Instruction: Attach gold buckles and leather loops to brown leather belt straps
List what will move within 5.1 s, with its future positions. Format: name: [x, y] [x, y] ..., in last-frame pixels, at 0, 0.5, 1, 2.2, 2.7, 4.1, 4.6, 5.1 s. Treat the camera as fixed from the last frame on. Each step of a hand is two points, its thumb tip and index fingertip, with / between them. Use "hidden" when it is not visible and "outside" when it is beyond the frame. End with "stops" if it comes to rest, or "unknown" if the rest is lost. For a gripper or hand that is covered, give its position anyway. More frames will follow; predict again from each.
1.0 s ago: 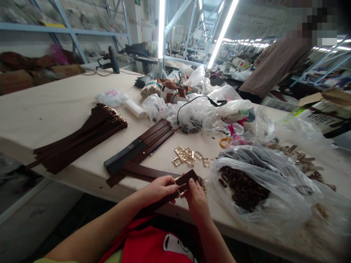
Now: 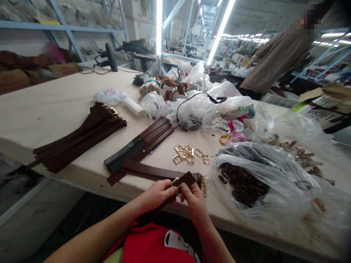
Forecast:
brown leather belt strap: [169, 193] [167, 197] [165, 199] [179, 196] [180, 189] hidden hidden [177, 200]
gold buckle: [176, 184] [173, 186] [172, 188] [181, 191] [184, 180] hidden hidden [191, 189]
small brown leather loop: hidden hidden hidden [223, 173] [201, 176] hidden hidden hidden
left hand: [180, 187]/[177, 196] [178, 191]/[176, 197] [177, 192]/[173, 196] [185, 191]/[183, 189] [188, 184]/[188, 179] unknown
right hand: [183, 183]/[180, 183] [181, 190]/[179, 185] [179, 191]/[177, 192] [224, 177]/[224, 177] [202, 179]/[199, 181] unknown

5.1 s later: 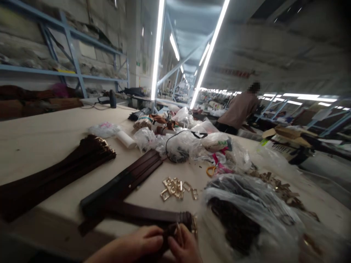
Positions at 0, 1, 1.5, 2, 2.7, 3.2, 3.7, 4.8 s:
brown leather belt strap: [162, 245] outside outside [154, 247] [151, 232] [147, 226] stops
gold buckle: [180, 234] [184, 241] [183, 248] [192, 240] [194, 228] [199, 231] stops
small brown leather loop: hidden [172, 248] [173, 251] [179, 244] hidden hidden hidden hidden
brown leather belt strap: hidden hidden hidden hidden hidden hidden [124, 180] [164, 237]
left hand: [165, 237]/[166, 239] [161, 257]/[166, 252] [163, 260]/outside [153, 254]/[149, 256] [160, 228]/[155, 225] [146, 183]/[146, 181] [130, 167]/[130, 167] [176, 235]/[170, 228]
right hand: [170, 231]/[170, 232] [173, 239]/[171, 238] [168, 245]/[168, 243] [185, 236]/[181, 232] [176, 241]/[181, 225] [177, 236]/[180, 222] [178, 233]/[181, 220] [216, 209]/[213, 209]

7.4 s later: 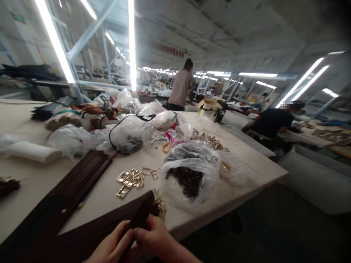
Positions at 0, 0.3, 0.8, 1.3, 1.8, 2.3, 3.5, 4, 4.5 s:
brown leather belt strap: [133, 228] [117, 245] [105, 258] [109, 256] [97, 256] [84, 259] [95, 254] [99, 255] [101, 257]
gold buckle: [155, 174] [155, 174] [155, 174] [152, 178] [144, 178] [115, 233] [124, 229] [128, 229] [141, 206]
right hand: [131, 239]/[127, 228] [170, 199]/[168, 197] [161, 179]/[159, 179] [153, 181]/[152, 179] [148, 179]/[149, 182] [113, 232]/[116, 237] [111, 259]/[120, 252] [123, 233]/[125, 224] [140, 209]/[141, 203]

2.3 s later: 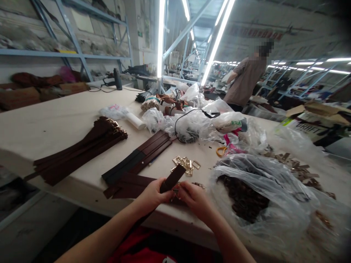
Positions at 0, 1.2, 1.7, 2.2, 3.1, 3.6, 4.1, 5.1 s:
brown leather belt strap: [160, 194] [164, 195] [167, 198] [167, 200] [170, 205] [170, 205] [171, 206] [171, 212]
gold buckle: [176, 191] [181, 194] [183, 196] [196, 186] [190, 191] [179, 199] [177, 199] [176, 206]
left hand: [177, 193]/[175, 188] [180, 197]/[177, 195] [183, 200]/[180, 200] [181, 197]/[179, 198] [181, 206]/[180, 211] [181, 211]/[182, 209] [180, 205]/[178, 210] [183, 214]/[177, 220]
right hand: [178, 190]/[177, 195] [172, 206]/[176, 206] [181, 196]/[181, 191] [197, 187]/[197, 184] [191, 194]/[190, 185] [182, 199]/[180, 198] [183, 201]/[179, 201] [182, 207]/[181, 205]

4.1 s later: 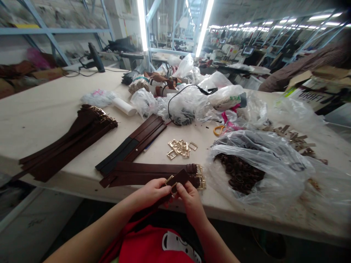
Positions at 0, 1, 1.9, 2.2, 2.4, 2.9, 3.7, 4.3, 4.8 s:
brown leather belt strap: [166, 190] [166, 195] [160, 193] [162, 191] [167, 184] [168, 188] [167, 191] [162, 195] [164, 204]
gold buckle: [172, 183] [171, 190] [169, 192] [170, 190] [174, 179] [173, 183] [174, 185] [187, 183] [187, 187]
small brown leather loop: hidden hidden [215, 157] [218, 162] [200, 172] [185, 176] [182, 186] [179, 188] [181, 192]
left hand: [174, 188]/[174, 193] [178, 196]/[172, 202] [174, 191]/[173, 187] [175, 188]/[173, 185] [179, 183]/[176, 179] [179, 186]/[177, 180] [173, 188]/[177, 176] [174, 199]/[175, 196] [178, 195]/[180, 198]
right hand: [177, 183]/[174, 185] [177, 190]/[176, 188] [215, 160]/[212, 160] [218, 162]/[216, 166] [202, 171]/[198, 175] [187, 176]/[186, 174] [186, 180]/[179, 184] [181, 185]/[183, 190] [183, 191]/[173, 182]

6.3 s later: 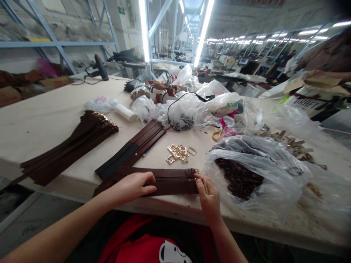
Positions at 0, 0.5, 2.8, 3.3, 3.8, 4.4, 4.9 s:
brown leather belt strap: [158, 182] [161, 180] [54, 146] hidden hidden hidden hidden
brown leather belt strap: [158, 189] [161, 186] [58, 151] hidden hidden hidden hidden
brown leather belt with gold buckle: [157, 173] [163, 175] [38, 142] hidden hidden hidden hidden
left hand: [157, 189]/[155, 186] [166, 191]/[167, 169] [61, 109]/[70, 102] [84, 156]/[91, 147] [93, 158]/[94, 150] [132, 143]/[130, 142] [133, 149]/[134, 151]
right hand: [199, 181]/[194, 176] [199, 177]/[201, 170] [196, 179]/[196, 174] unknown

